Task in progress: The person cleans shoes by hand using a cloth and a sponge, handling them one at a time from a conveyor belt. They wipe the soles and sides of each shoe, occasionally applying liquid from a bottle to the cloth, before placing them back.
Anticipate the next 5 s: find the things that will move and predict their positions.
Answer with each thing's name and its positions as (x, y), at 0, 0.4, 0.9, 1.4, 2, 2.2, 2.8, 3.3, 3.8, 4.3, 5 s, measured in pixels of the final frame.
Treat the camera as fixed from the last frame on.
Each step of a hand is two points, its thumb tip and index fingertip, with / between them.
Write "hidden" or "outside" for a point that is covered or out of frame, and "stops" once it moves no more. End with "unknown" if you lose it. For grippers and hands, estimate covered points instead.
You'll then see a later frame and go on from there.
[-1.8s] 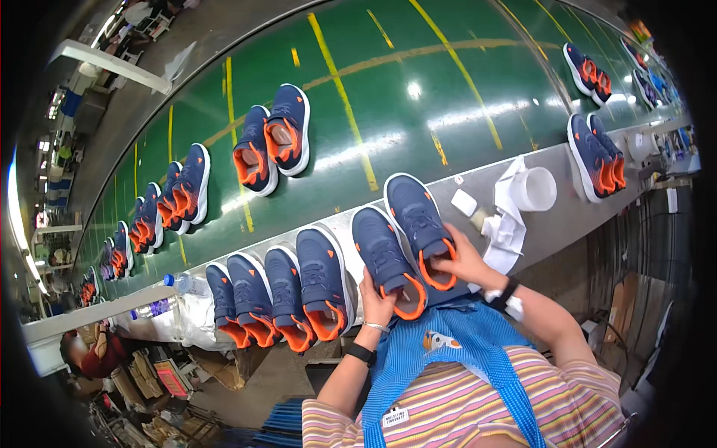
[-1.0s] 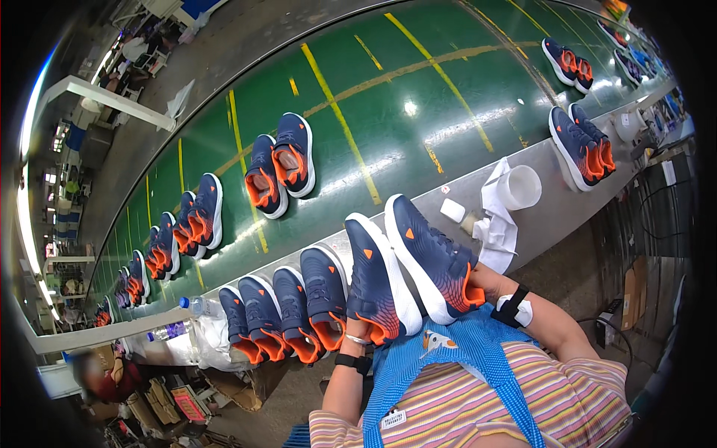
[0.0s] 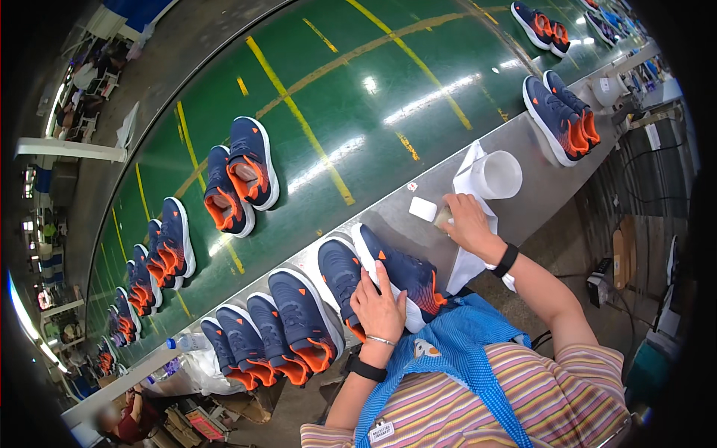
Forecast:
navy and orange sneaker: (341, 278) (341, 278) (341, 278) (341, 278) (341, 278) (341, 278) (341, 278) (346, 297) (349, 302) (351, 286) (341, 309)
navy and orange sneaker: (403, 274) (400, 271) (401, 277) (402, 277) (398, 274) (403, 273) (403, 281) (388, 287) (410, 273) (393, 268) (401, 284)
beige sponge block: (444, 217) (434, 204) (383, 243) (377, 235) (424, 254) (454, 208) (443, 225) stops
left hand: (402, 294)/(376, 263) (402, 293)/(376, 261) (400, 296)/(375, 261) (398, 299)/(371, 263) (393, 302)/(371, 267) (393, 300)/(373, 260) (392, 297)/(369, 259) (356, 329)/(330, 310) (347, 334)/(327, 315) (362, 323)/(339, 300) (356, 343)/(311, 329)
right hand: (446, 220)/(444, 209) (440, 209)/(442, 197) (375, 246)/(382, 237) (368, 240)/(377, 233) (416, 253)/(424, 249) (447, 222)/(449, 210) (456, 273)/(449, 254) (416, 296)/(405, 272) (440, 277)/(430, 253) (425, 293)/(419, 255) (434, 308)/(437, 262)

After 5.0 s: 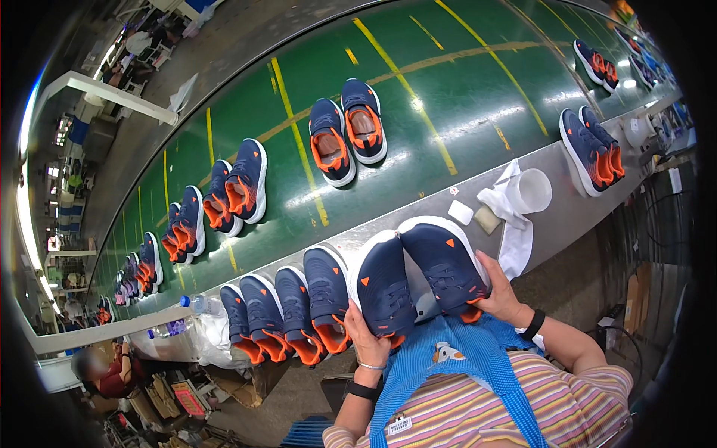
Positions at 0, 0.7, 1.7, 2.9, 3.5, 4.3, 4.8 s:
navy and orange sneaker: (381, 287) (386, 275) (358, 256) (428, 116) (432, 20) stops
navy and orange sneaker: (446, 264) (437, 259) (411, 239) (501, 116) (465, 26) stops
navy and orange sneaker: (332, 142) (332, 142) (332, 142) (332, 142) (343, 121) (353, 286) (346, 303)
navy and orange sneaker: (363, 121) (363, 121) (363, 121) (363, 121) (381, 106) (388, 266) (416, 284)
left hand: (387, 324)/(348, 300) (366, 285)/(358, 269) (339, 261)/(355, 246) (339, 226)/(331, 212) (387, 174)/(375, 159) (357, 321)/(342, 302) (345, 328)/(314, 305)
right hand: (468, 299)/(478, 254) (454, 254)/(445, 237) (436, 223)/(406, 222) (479, 160)/(473, 139) (441, 51)/(440, 29) (421, 298)/(421, 259) (442, 314)/(450, 267)

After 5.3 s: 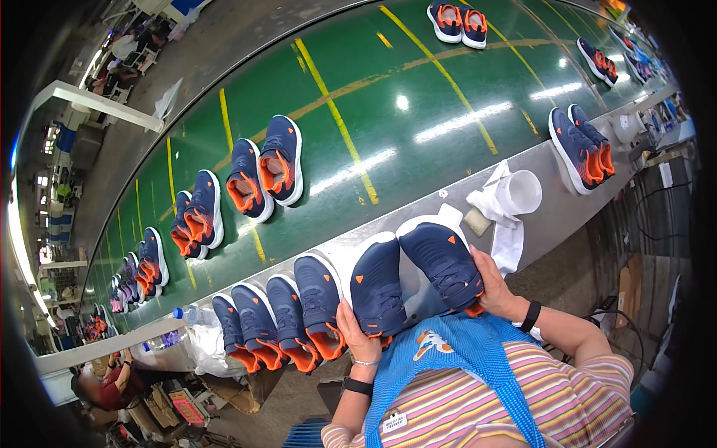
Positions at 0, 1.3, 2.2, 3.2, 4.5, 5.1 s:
navy and orange sneaker: (376, 287) (354, 270) (354, 270) (354, 270) (350, 290) (350, 290)
navy and orange sneaker: (441, 262) (411, 270) (404, 274) (401, 274) stops
small white cloth: (482, 202) (422, 218) (399, 234) (402, 196) (431, 245) (431, 245)
left hand: (373, 319)/(343, 299) (433, 280)/(400, 249) (429, 285)/(402, 260) (424, 291)/(394, 254) (345, 323)/(349, 309) (345, 320)/(349, 308)
right hand: (468, 289)/(473, 247) (426, 217)/(425, 211) (396, 233)/(401, 230) (415, 210)/(409, 205) (419, 285)/(405, 275) (423, 283)/(407, 272)

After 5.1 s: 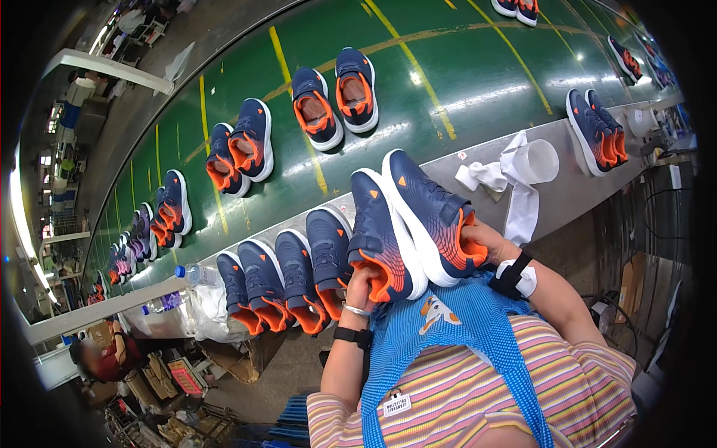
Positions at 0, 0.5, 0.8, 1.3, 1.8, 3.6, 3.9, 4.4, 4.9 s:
navy and orange sneaker: (383, 237) (373, 229) (374, 229) (386, 228) (369, 219) (363, 305) (368, 302) (369, 316) (362, 319)
navy and orange sneaker: (432, 218) (433, 207) (436, 209) (444, 201) (445, 188) (371, 246) stops
beige sponge block: hidden hidden hidden hidden hidden (480, 189) (476, 191) (398, 262) (409, 255)
left hand: (373, 271)/(379, 260) (374, 252)/(347, 241) (377, 253)/(360, 248) (397, 250)/(374, 233) (343, 219)/(363, 216) (329, 321)/(343, 308) (337, 311)/(349, 299) (354, 332)/(357, 300) (350, 335)/(352, 300)
right hand: (458, 235)/(441, 225) (450, 239)/(462, 196) (450, 241)/(462, 198) (456, 233)/(459, 190) (466, 178)/(452, 178) (486, 202)/(483, 184) (491, 195)/(489, 183) (387, 271)/(399, 255) (395, 246)/(417, 249)

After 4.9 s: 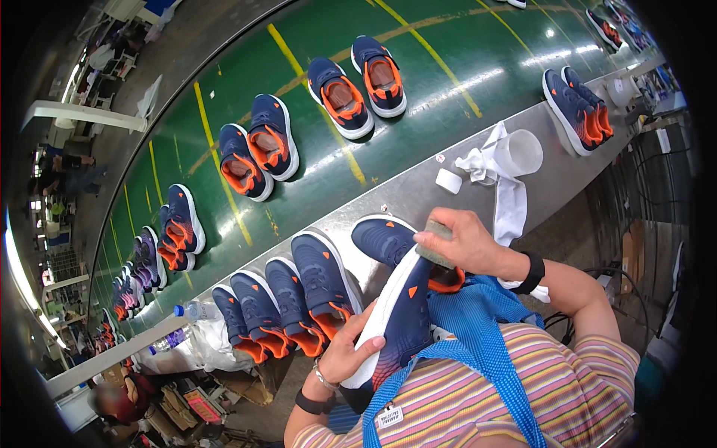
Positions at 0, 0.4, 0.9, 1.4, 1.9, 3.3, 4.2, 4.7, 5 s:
navy and orange sneaker: (394, 320) (390, 327) (391, 336) (386, 340) (383, 338) (321, 291) (356, 49) (482, 21) (486, 20)
navy and orange sneaker: (394, 245) (394, 245) (394, 245) (394, 245) (394, 245) (368, 267) (458, 38) (513, 27) (519, 30)
navy and orange sneaker: (339, 99) (339, 99) (339, 99) (339, 99) (339, 99) (339, 99) (339, 99) (347, 92) (311, 127)
navy and orange sneaker: (379, 76) (379, 76) (379, 76) (379, 76) (379, 76) (379, 76) (392, 73) (396, 72) (366, 121)
beige sponge block: (437, 243) (415, 258) (404, 291) (402, 298) (411, 287) (425, 246) stops
left hand: (383, 341)/(377, 305) (374, 344)/(376, 314) (376, 345)/(380, 323) (371, 345)/(376, 325) (365, 350)/(371, 327) (293, 305)/(315, 291) (312, 58)/(349, 46) (400, 122)/(390, 97) (357, 184)/(354, 162)
right hand: (420, 238)/(439, 239) (416, 268)/(421, 250) (410, 297)/(410, 279) (416, 300)/(418, 286) (421, 291)/(423, 280) (413, 306)/(395, 287) (439, 63)/(421, 43) (514, 56)/(502, 42) (542, 73)/(545, 58)

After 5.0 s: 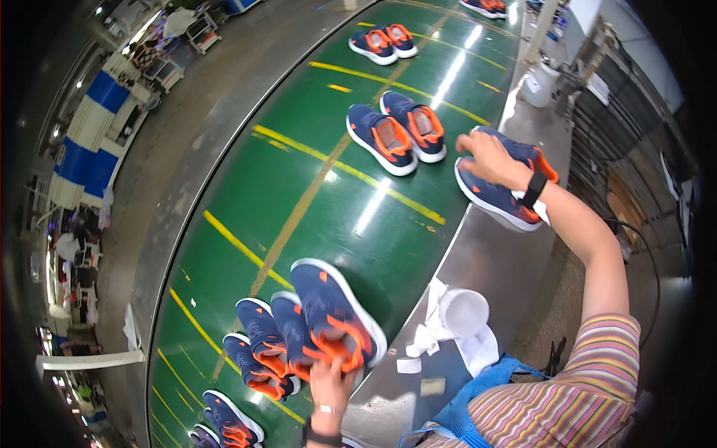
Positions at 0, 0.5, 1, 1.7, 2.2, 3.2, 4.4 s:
navy and orange sneaker: (296, 334) (343, 423) (360, 407) (377, 429) (385, 434) (382, 429) (343, 426)
navy and orange sneaker: (337, 314) (374, 405) (378, 397) (416, 405) (416, 407) (403, 411) (365, 423)
navy and orange sneaker: (495, 197) (520, 211) stops
left hand: (357, 371)/(346, 358) (397, 444)/(388, 434) (376, 437)/(363, 430) outside outside outside outside/(332, 434)
right hand: (465, 167)/(461, 147) (522, 219)/(515, 185) (405, 414)/(397, 383) (446, 415)/(427, 393) (454, 413)/(434, 396) (424, 416)/(415, 393) (367, 407)/(351, 412)

